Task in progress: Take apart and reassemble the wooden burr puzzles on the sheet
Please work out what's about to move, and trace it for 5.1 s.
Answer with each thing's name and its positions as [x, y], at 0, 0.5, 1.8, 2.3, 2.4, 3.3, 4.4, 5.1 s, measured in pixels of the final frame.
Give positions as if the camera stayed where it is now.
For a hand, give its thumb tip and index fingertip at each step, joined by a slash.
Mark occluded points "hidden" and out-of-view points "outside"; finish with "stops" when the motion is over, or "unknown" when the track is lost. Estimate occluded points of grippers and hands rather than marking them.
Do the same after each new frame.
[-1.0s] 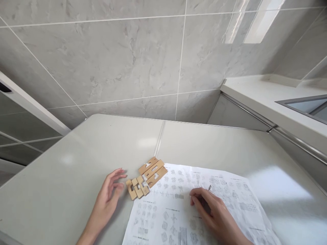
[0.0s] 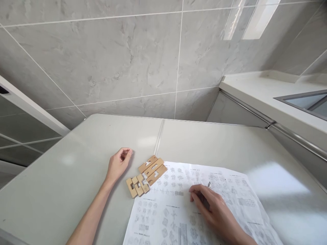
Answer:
flat brown wooden piece with side notch: [148, 163] [148, 163] [173, 172] [179, 180] [180, 181] [182, 174] stops
flat brown slotted wooden piece marked 1: [154, 168] [154, 168] [174, 178] [179, 187] [179, 187] [181, 186] [193, 176] [189, 170]
flat brown notched wooden piece marked 3: [157, 174] [157, 174] [176, 191] [184, 201] [185, 201] [200, 194] [197, 184] [193, 182]
left hand: [132, 151]/[132, 153] [133, 151]/[132, 153] [173, 185]/[165, 185] [174, 189]/[164, 192] [176, 189]/[164, 194] [184, 192]/[176, 195] [191, 188]/[196, 170] [182, 181]/[192, 166]
right hand: [194, 194]/[191, 198] [195, 194]/[191, 197] [197, 192]/[192, 195] [186, 214]/[184, 191] [186, 214]/[184, 191] [204, 198]/[203, 196] [201, 181]/[196, 191] [200, 185]/[202, 200]

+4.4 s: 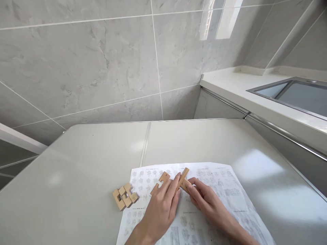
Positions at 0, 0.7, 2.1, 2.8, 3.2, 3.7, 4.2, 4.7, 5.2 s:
flat brown slotted wooden piece marked 1: [182, 178] [177, 173] [185, 182] [186, 184] [187, 184] [189, 182] [185, 183] [189, 182] [184, 184]
flat brown notched wooden piece marked 3: [186, 186] [181, 185] [178, 181] [178, 180] [179, 180] [180, 179] [178, 179] [180, 179] [181, 180]
left hand: [179, 192]/[182, 172] [169, 187]/[177, 170] [176, 194]/[186, 181] [176, 197]/[187, 182] [177, 197]/[188, 182] [180, 196]/[188, 181] [180, 195]/[186, 182] [179, 196]/[186, 182] [161, 190]/[156, 193]
right hand: [187, 183]/[184, 194] [185, 188]/[189, 203] [184, 191]/[186, 203] [184, 191]/[187, 204] [185, 192]/[189, 206] [185, 190]/[192, 204] stops

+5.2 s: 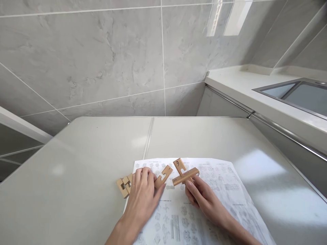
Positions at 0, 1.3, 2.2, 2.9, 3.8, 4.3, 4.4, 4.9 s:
flat brown wooden piece with side notch: [163, 177] [175, 188] [175, 199] [176, 190] [213, 167] [228, 165] [228, 165] [229, 167]
flat brown slotted wooden piece marked 1: [185, 177] [176, 201] [175, 206] [175, 197] [213, 174] [228, 171] stops
flat brown notched wooden piece marked 3: [183, 172] [180, 197] [179, 200] [178, 192] [215, 172] [230, 169] [230, 169] [232, 171]
small pale notched wooden block: [122, 188] [122, 188] [122, 188] [122, 188] [128, 194] [126, 195] [126, 195] [125, 191]
small pale notched wooden block: [127, 184] [127, 184] [127, 184] [127, 184] [130, 190] [130, 191] [129, 189] [129, 187]
small pale notched wooden block: [131, 178] [131, 178] [131, 178] [131, 178] [133, 187] [131, 187] [131, 186] [132, 184]
left hand: [163, 181]/[157, 183] [178, 176]/[170, 191] [175, 182]/[166, 196] [180, 220]/[178, 178] [144, 191]/[137, 167] [137, 191]/[132, 174] [137, 190]/[131, 175] [136, 189]/[128, 175]
right hand: [187, 180]/[191, 194] [180, 202]/[180, 212] [182, 201]/[180, 211] [182, 195]/[183, 205] [227, 176]/[225, 175] [242, 172]/[242, 174] [243, 173]/[243, 175] [242, 179]/[244, 177]

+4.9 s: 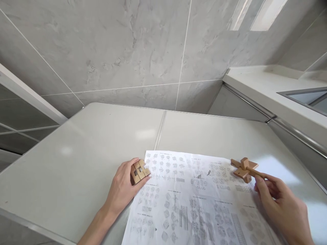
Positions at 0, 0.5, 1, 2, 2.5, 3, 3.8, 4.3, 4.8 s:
small pale notched wooden block: [135, 175] [140, 174] [183, 185] [179, 171] [180, 172] [177, 172] [175, 169] [176, 163] [176, 159]
small pale notched wooden block: [139, 171] [144, 171] [188, 183] [185, 180] [185, 184] [184, 183] [183, 184] [183, 184] [183, 179]
small pale notched wooden block: [145, 169] [150, 169] [194, 183] [207, 170] [186, 169] [179, 166] [176, 163] [175, 158] [174, 155]
left hand: [147, 174]/[139, 160] [152, 176]/[146, 160] [194, 201]/[195, 174] [184, 188]/[184, 162] [186, 190]/[185, 162] [184, 193]/[184, 162] [180, 188]/[180, 160] [180, 175]/[176, 155] [179, 169]/[175, 152]

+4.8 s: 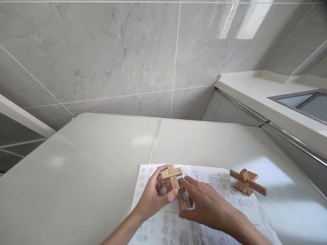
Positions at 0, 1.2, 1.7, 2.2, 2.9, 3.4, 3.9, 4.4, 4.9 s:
small pale notched wooden block: [174, 181] [169, 181] [171, 184] [177, 189] [183, 197] [178, 195] [175, 191] [176, 191] [176, 188]
small pale notched wooden block: [182, 199] [186, 179] [183, 186] [181, 189] [187, 197] [183, 189] [178, 185] [181, 186] [181, 187]
small pale notched wooden block: [172, 174] [167, 172] [169, 174] [175, 181] [181, 190] [176, 186] [172, 185] [172, 188] [173, 189]
left hand: [178, 189]/[172, 168] [175, 192]/[169, 166] [178, 197]/[171, 168] [180, 208]/[178, 175] [188, 221]/[187, 182] [184, 212]/[184, 180] [179, 206]/[179, 176] [179, 207]/[177, 174] [180, 202]/[179, 174]
right hand: [186, 213]/[180, 197] [188, 171]/[180, 181] [184, 186]/[180, 190] [179, 189]/[175, 199] [176, 198]/[173, 206] [181, 175]/[179, 192] [179, 178]/[191, 196] [178, 176]/[191, 200] [179, 177]/[192, 201]

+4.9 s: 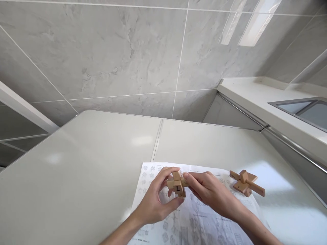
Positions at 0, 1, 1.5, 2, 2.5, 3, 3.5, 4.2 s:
small pale notched wooden block: [178, 184] [216, 166] [222, 167] stops
small pale notched wooden block: [183, 183] [220, 166] [227, 168] stops
small pale notched wooden block: [175, 185] [214, 167] [220, 169] stops
left hand: [182, 198]/[182, 171] [171, 173]/[169, 167] [172, 172]/[170, 166] [176, 175]/[176, 175] [183, 187]/[184, 191] [183, 187]/[183, 194] [182, 188]/[182, 196] [180, 190]/[179, 197]
right hand: [181, 173]/[193, 197] [215, 168]/[216, 176] [224, 169]/[221, 175] [197, 188]/[194, 202] [191, 193]/[190, 206] [191, 193]/[191, 206] [189, 194]/[190, 206] [195, 193]/[197, 206]

